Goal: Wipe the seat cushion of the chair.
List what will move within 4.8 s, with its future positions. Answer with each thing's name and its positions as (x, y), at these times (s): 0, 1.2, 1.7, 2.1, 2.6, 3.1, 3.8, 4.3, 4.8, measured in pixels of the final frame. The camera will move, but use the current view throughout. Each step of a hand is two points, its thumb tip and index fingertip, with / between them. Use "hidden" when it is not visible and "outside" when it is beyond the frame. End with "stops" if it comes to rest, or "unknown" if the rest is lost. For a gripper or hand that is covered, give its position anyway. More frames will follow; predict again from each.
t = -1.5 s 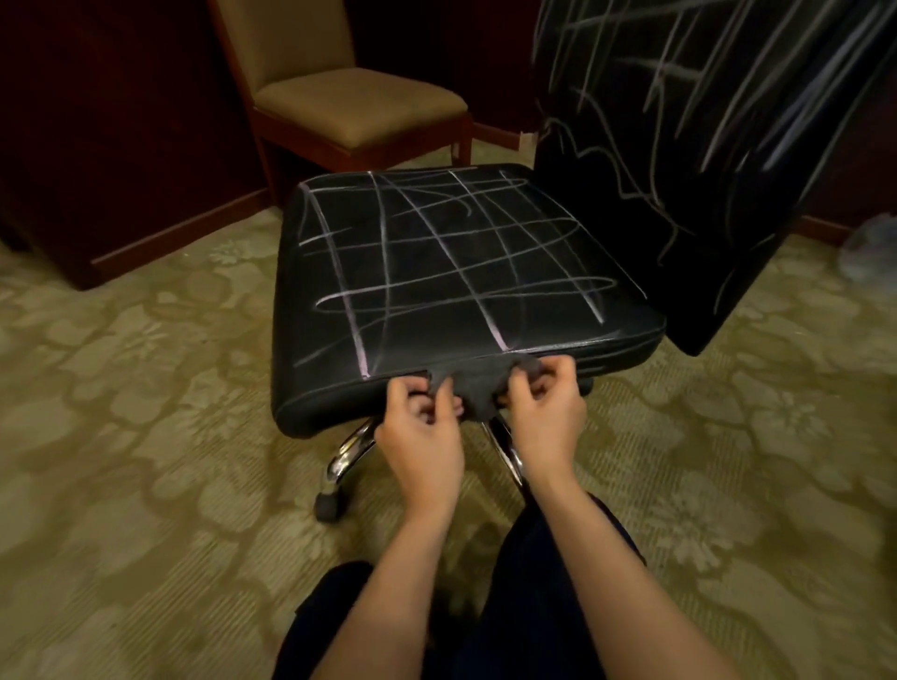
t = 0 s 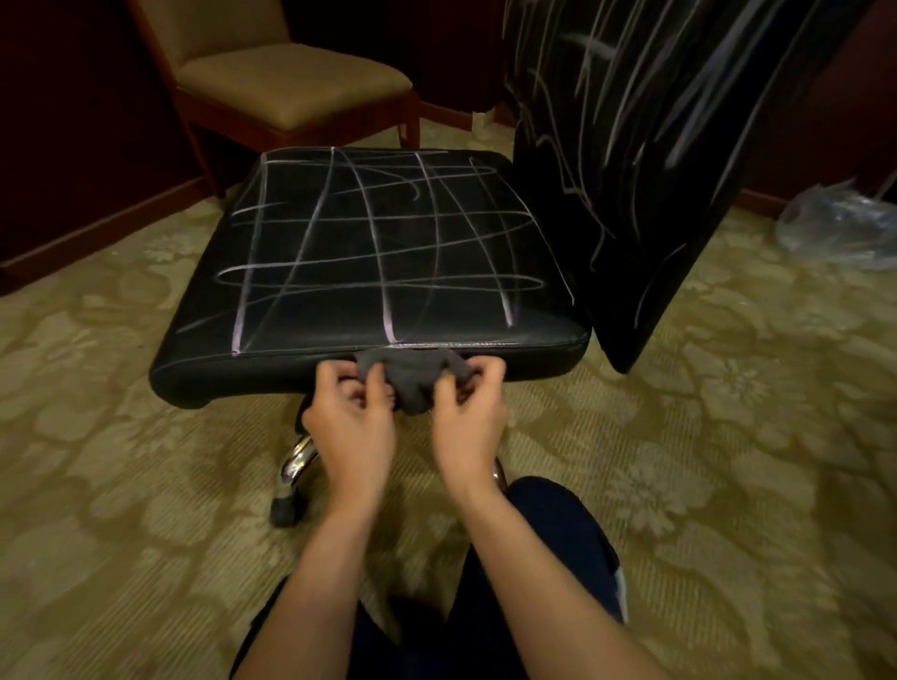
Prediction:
dark gray cloth: (412, 376) (543, 349) (264, 428) (315, 433) (384, 402) (371, 350) (479, 367) (456, 373) (352, 357)
black swivel office chair with chalk marks: (385, 259) (375, 257) (353, 262) (345, 263) (341, 272) (357, 265) (363, 260) stops
left hand: (380, 366)/(371, 371) (517, 354)/(509, 356) (219, 418)/(230, 434) (277, 423)/(272, 446) (386, 452)/(378, 424) (352, 368)/(351, 350) (463, 388)/(461, 360) (443, 410)/(435, 376) (336, 377)/(333, 355)
right hand: (451, 376)/(462, 366) (568, 347)/(576, 345) (291, 386)/(303, 376) (337, 383)/(351, 369) (399, 418)/(406, 393) (386, 340)/(395, 331) (503, 383)/(507, 363) (481, 406)/(480, 372) (373, 358)/(367, 353)

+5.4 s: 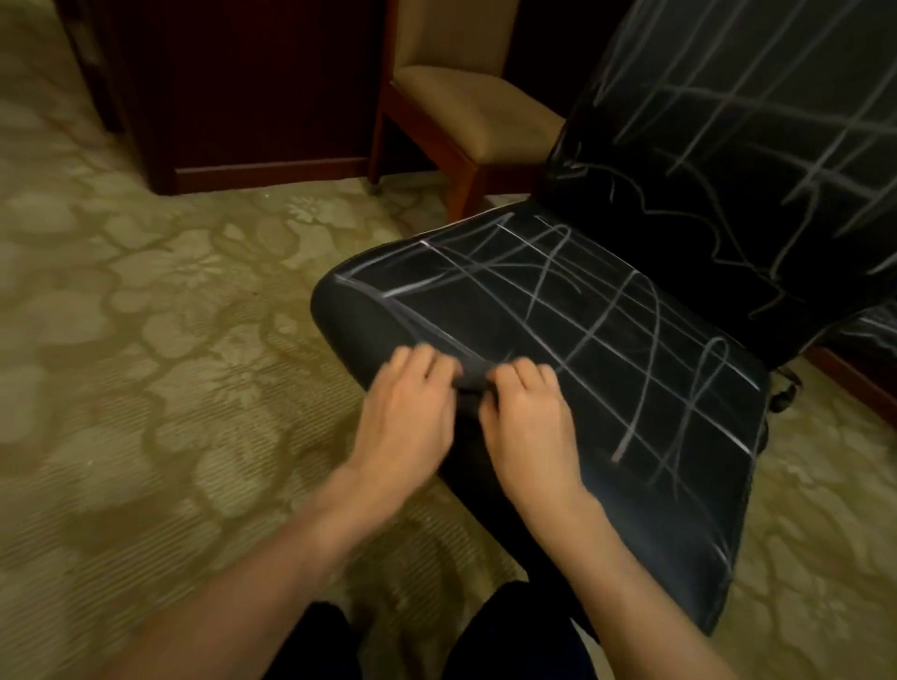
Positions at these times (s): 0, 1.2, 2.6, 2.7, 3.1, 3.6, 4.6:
dark gray cloth: (472, 379) (377, 264) (486, 324) (487, 306) (508, 315) (606, 422) (691, 467)
black swivel office chair with chalk marks: (561, 344) (516, 278) (542, 295) (542, 293) (542, 300) (547, 316) (605, 378)
left hand: (446, 390)/(452, 376) (358, 275)/(361, 276) (461, 329)/(468, 320) (459, 312)/(468, 303) (486, 317)/(494, 304) (565, 418)/(585, 410) (680, 456)/(686, 447)
right hand: (489, 404)/(491, 390) (397, 277)/(398, 278) (505, 343)/(502, 332) (505, 322)/(500, 315) (529, 325)/(524, 325) (619, 440)/(619, 432) (717, 482)/(709, 469)

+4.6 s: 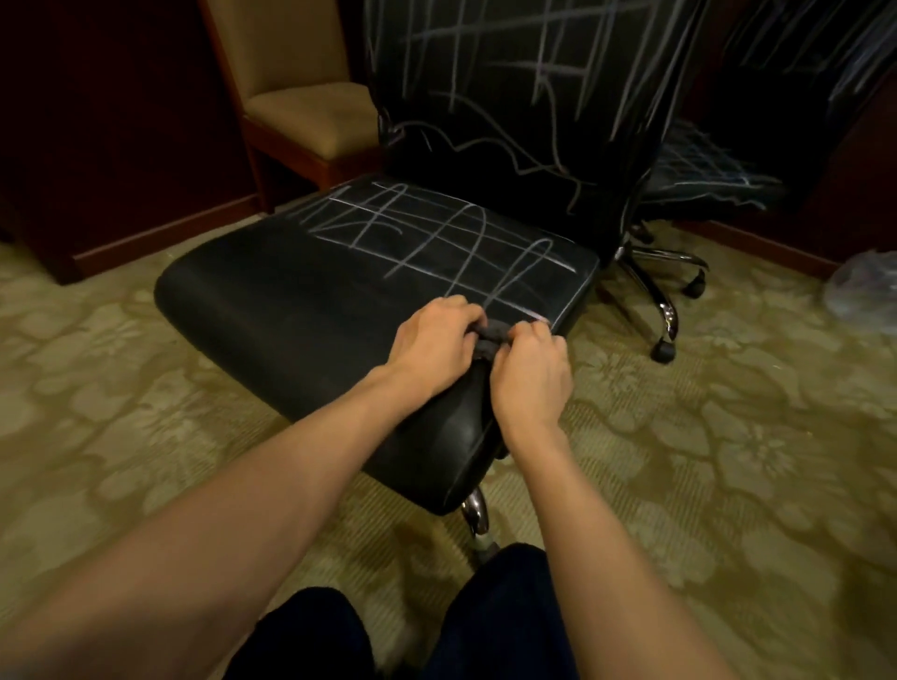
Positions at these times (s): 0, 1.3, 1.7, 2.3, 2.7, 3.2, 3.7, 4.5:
dark gray cloth: (491, 338) (548, 303) (589, 269) (598, 275) (554, 305) (576, 294) (494, 304) (434, 266)
black swivel office chair with chalk marks: (392, 287) (389, 262) (397, 270) (401, 272) (401, 255) (397, 275) (401, 256) (383, 262)
left hand: (473, 330)/(482, 323) (534, 285)/(547, 285) (576, 255)/(586, 254) (587, 259)/(594, 261) (532, 296)/(543, 296) (561, 275)/(572, 277) (476, 303)/(484, 303) (414, 263)/(421, 263)
right hand: (512, 342)/(513, 336) (562, 315)/(564, 316) (605, 274)/(606, 275) (612, 282)/(613, 284) (565, 313)/(566, 321) (585, 307)/(587, 306) (507, 306)/(512, 314) (448, 268)/(452, 269)

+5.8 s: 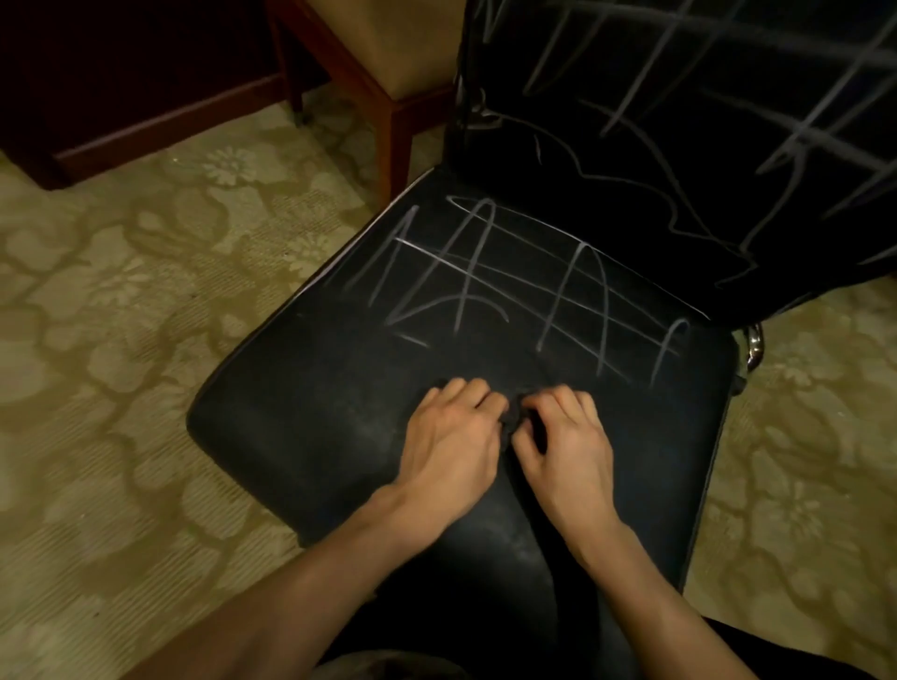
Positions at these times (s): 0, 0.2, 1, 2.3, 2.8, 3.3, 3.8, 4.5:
dark gray cloth: (512, 416) (491, 410) (346, 385) (319, 433) (307, 343) (302, 321) (302, 361) (310, 382)
black swivel office chair with chalk marks: (484, 381) (479, 381) (498, 377) (479, 400) (499, 383) (505, 376) (505, 370) (496, 367)
left hand: (490, 432)/(496, 420) (468, 423)/(478, 410) (334, 389)/(336, 384) (303, 447)/(305, 435) (287, 353)/(289, 341) (277, 320)/(281, 307) (280, 367)/(296, 355) (288, 390)/(295, 382)
right hand: (526, 426)/(527, 415) (508, 418)/(507, 403) (376, 383)/(377, 375) (343, 436)/(350, 430) (324, 344)/(329, 336) (321, 316)/(323, 301) (332, 384)/(338, 373) (337, 397)/(342, 389)

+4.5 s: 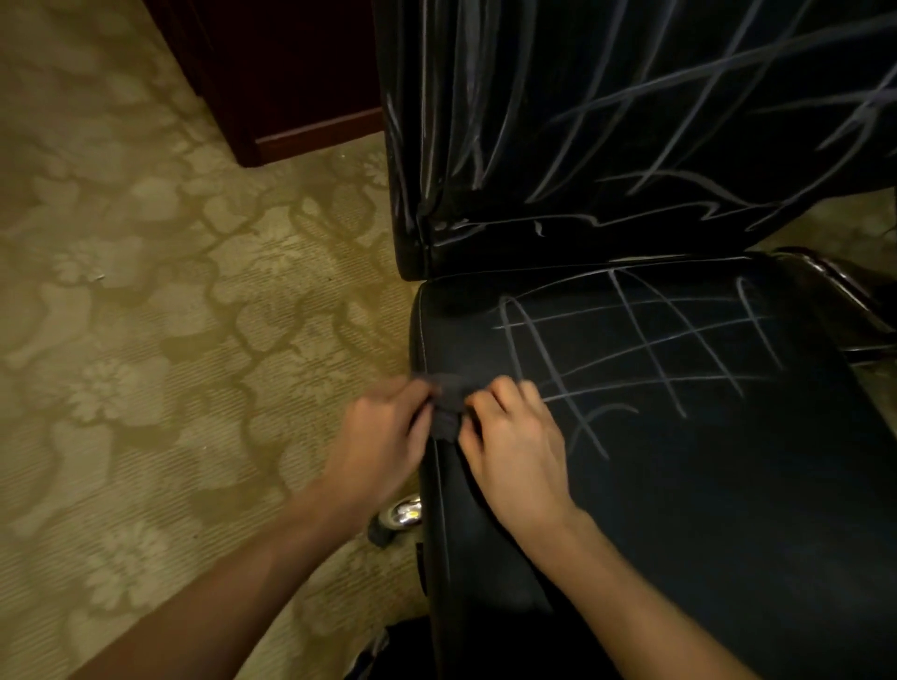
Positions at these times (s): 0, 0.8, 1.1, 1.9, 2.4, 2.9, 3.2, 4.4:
dark gray cloth: (447, 405) (468, 365) (495, 458) (567, 477) (500, 464) (477, 378) (521, 293) (638, 441)
black swivel office chair with chalk marks: (652, 449) (660, 460) (660, 470) (665, 468) (668, 464) (662, 468) (658, 453) (659, 446)
left hand: (429, 409)/(432, 400) (441, 364)/(447, 357) (464, 466)/(477, 449) (528, 485)/(544, 476) (475, 459)/(486, 445) (449, 377)/(460, 370) (489, 287)/(502, 280) (593, 440)/(617, 433)
right hand: (469, 427)/(475, 420) (495, 374)/(491, 366) (522, 490)/(521, 471) (588, 508)/(587, 486) (530, 482)/(526, 471) (501, 393)/(502, 389) (544, 305)/(541, 304) (657, 465)/(657, 448)

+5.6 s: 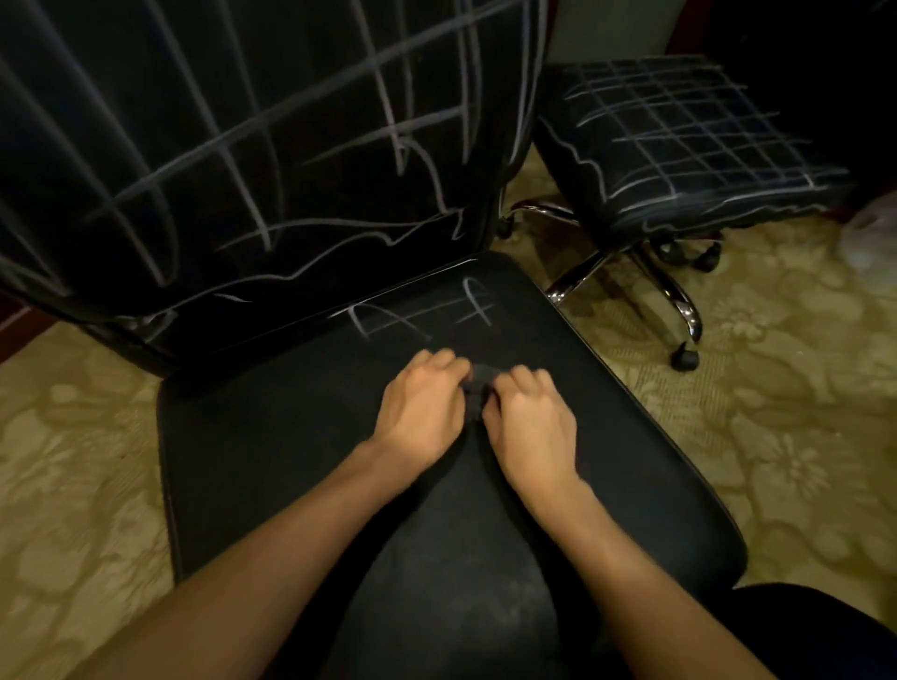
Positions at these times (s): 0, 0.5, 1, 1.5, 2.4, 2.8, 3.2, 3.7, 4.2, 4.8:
dark gray cloth: (476, 390) (505, 295) (489, 288) (446, 352) (375, 304) (514, 265) (418, 285) (216, 355) (459, 280) (596, 346)
black swivel office chair with chalk marks: (428, 449) (423, 449) (426, 442) (423, 428) (399, 442) (400, 438) (405, 436) (409, 430) (394, 433) (405, 449)
left hand: (452, 387)/(463, 383) (486, 291)/(493, 283) (467, 287)/(474, 283) (421, 354)/(430, 349) (349, 304)/(357, 296) (491, 256)/(496, 248) (396, 280)/(402, 273) (185, 365)/(194, 347) (435, 281)/(440, 274) (580, 334)/(588, 316)
right hand: (495, 406)/(496, 405) (524, 297)/(518, 293) (508, 290)/(506, 289) (468, 360)/(470, 360) (391, 298)/(386, 292) (528, 263)/(523, 258) (432, 276)/(428, 267) (236, 342)/(234, 333) (473, 275)/(475, 273) (602, 346)/(595, 342)

